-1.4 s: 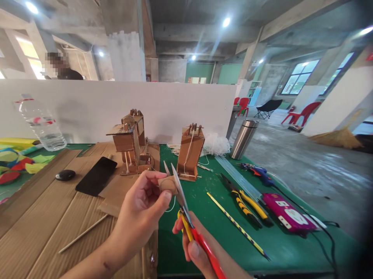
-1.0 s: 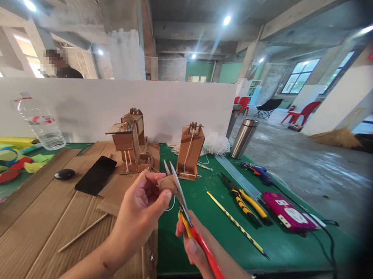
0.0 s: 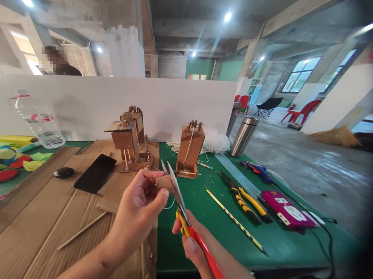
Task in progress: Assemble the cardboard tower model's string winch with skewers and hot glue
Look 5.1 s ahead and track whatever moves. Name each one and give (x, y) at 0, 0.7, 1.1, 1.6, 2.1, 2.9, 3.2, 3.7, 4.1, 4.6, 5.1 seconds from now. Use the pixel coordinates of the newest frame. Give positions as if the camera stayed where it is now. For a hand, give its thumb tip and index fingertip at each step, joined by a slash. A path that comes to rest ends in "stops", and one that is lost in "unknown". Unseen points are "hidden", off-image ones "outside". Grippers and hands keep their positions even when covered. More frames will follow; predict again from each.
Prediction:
red and yellow handled scissors: (186, 219) (185, 221) (185, 221) (184, 221) (184, 221) (187, 223) (188, 223) (188, 223) (189, 224) stops
small round cardboard piece: (165, 184) (163, 185) (163, 186) (162, 187) (163, 187) (164, 190) (165, 190) (165, 191) (164, 191) stops
left hand: (169, 189)/(164, 180) (169, 189)/(162, 181) (169, 190)/(162, 183) (169, 190)/(161, 184) (167, 189)/(161, 185) (170, 191)/(171, 208) stops
right hand: (184, 241)/(179, 241) (180, 244)/(178, 239) (181, 237)/(180, 243) (178, 238)/(174, 235) (178, 236)/(172, 233) (183, 242)/(180, 243) (185, 240)/(181, 240) (181, 239)/(181, 244) (186, 243)/(185, 249) (184, 240)/(189, 250) (181, 240)/(189, 250)

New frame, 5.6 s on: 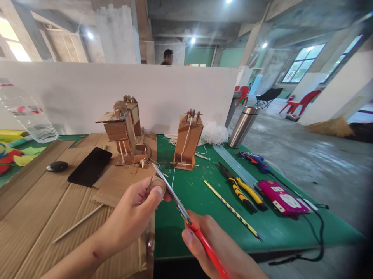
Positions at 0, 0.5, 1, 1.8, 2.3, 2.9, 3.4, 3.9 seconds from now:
red and yellow handled scissors: (187, 218) (200, 205) (200, 204) (191, 201) (185, 201) stops
small round cardboard piece: (158, 186) (145, 188) hidden hidden hidden hidden hidden hidden
notched flat cardboard sheet: (120, 182) (120, 182) (120, 182) (112, 180) (109, 178) (109, 175) stops
left hand: (162, 185)/(158, 204) (147, 183)/(136, 201) (128, 185)/(128, 182) (153, 182)/(154, 189) (149, 185)/(150, 187) (150, 181)/(154, 182) (153, 183)/(157, 185) (158, 185)/(160, 185)
right hand: (179, 233)/(190, 241) (192, 218)/(211, 228) (200, 208)/(209, 204) (194, 207)/(196, 200) (166, 175)/(165, 176) (163, 164)/(162, 166) (173, 159)/(171, 159) (163, 179)/(166, 178)

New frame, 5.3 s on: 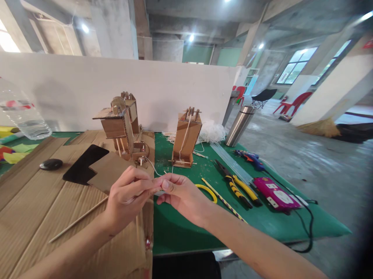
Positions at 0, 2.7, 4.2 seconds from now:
red and yellow handled scissors: (201, 195) (201, 195) (211, 188)
small round cardboard piece: hidden (153, 174) (157, 188)
notched flat cardboard sheet: (109, 172) (114, 168) (122, 177)
left hand: (155, 185)/(163, 183) (155, 184)/(161, 170) (161, 199)/(160, 179)
right hand: (162, 183)/(157, 185) (202, 132)/(200, 132) (200, 195)/(192, 198)

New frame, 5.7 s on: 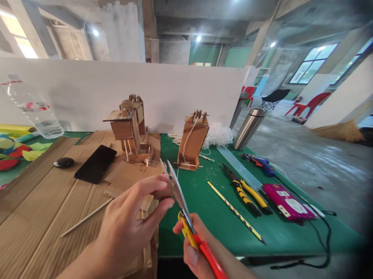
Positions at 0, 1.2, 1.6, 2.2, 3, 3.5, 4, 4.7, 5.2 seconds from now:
red and yellow handled scissors: (189, 225) (187, 258) (186, 256) (184, 254) (182, 258) (183, 258) (183, 258) (183, 255) (181, 254)
small round cardboard piece: (165, 190) (157, 217) (153, 219) (154, 220) (151, 216) (148, 218) (148, 220) (146, 222) (146, 225)
left hand: (168, 202)/(168, 189) (164, 216)/(155, 208) (161, 217)/(154, 209) (163, 217)/(155, 208) (160, 216)/(156, 224) (156, 217)/(152, 231) (157, 216)/(155, 230) (157, 220)/(153, 233) (156, 222)/(151, 234)
right hand: (184, 248)/(176, 239) outside/(174, 262) unknown

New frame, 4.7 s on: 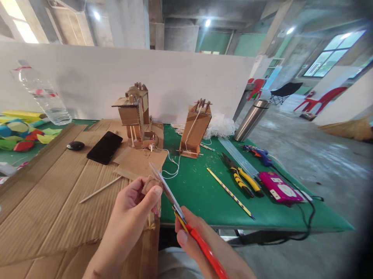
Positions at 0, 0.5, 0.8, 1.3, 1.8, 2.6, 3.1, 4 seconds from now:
red and yellow handled scissors: (181, 216) (180, 215) (181, 214) (199, 186) (191, 187) stops
small round cardboard piece: (152, 188) (152, 190) (150, 190) (147, 188) (151, 187) (159, 192) (159, 189) (162, 179)
left hand: (161, 185)/(157, 197) (161, 188)/(156, 197) (158, 185)/(151, 199) (154, 190)/(151, 181) (158, 192)/(155, 179) (162, 197)/(161, 183) (162, 197)/(163, 182) (169, 184)/(163, 170)
right hand: (169, 227)/(180, 234) (175, 228)/(182, 236) (176, 224)/(185, 234) (196, 194)/(208, 192) (193, 181)/(197, 183) (172, 162)/(171, 163) (206, 149)/(205, 150) (210, 121)/(210, 123)

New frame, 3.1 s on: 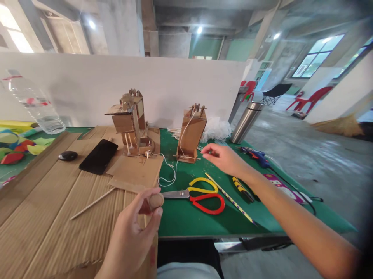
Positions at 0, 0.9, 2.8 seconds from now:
red and yellow handled scissors: (189, 194) (189, 194) (179, 230)
small round cardboard piece: (156, 201) (158, 189) (147, 207)
left hand: (159, 209)/(159, 192) (166, 195)/(159, 179) (155, 208)/(145, 199)
right hand: (203, 155)/(202, 155) (206, 124)/(206, 127) (177, 263)/(174, 246)

